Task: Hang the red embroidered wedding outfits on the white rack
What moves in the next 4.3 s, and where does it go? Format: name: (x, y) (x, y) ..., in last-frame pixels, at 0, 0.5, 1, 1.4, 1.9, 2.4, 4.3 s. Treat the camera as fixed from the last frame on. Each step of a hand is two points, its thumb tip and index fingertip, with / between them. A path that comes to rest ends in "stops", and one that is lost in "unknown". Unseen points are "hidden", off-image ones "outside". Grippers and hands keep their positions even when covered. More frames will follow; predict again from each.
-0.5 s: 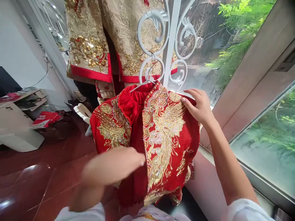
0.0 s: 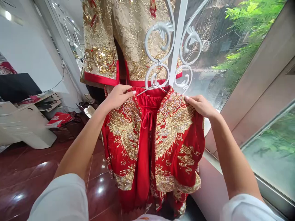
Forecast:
red jacket with gold embroidery: (159, 136) (160, 137) (160, 134) (150, 134) (159, 133) (166, 133) (160, 125)
left hand: (137, 93)/(132, 98) (139, 93)/(129, 100) (141, 140)/(130, 135) (153, 151)/(151, 158) (146, 160)/(144, 163) unknown
right hand: (184, 98)/(187, 108) (181, 101)/(177, 99) (162, 143)/(175, 132) (177, 160)/(178, 160) (154, 153)/(170, 140) (164, 165)/(166, 172) (153, 191)/(154, 184)

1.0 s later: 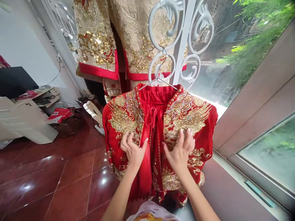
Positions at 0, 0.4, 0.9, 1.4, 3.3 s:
red jacket with gold embroidery: (165, 132) (155, 133) (163, 131) (170, 131) (163, 122)
left hand: (145, 138)/(133, 133) (157, 150)/(155, 157) (150, 158)/(148, 161) unknown
right hand: (167, 142)/(181, 130) (186, 161)/(186, 161) (158, 152)/(175, 138) (169, 164)/(171, 170) (157, 188)/(157, 181)

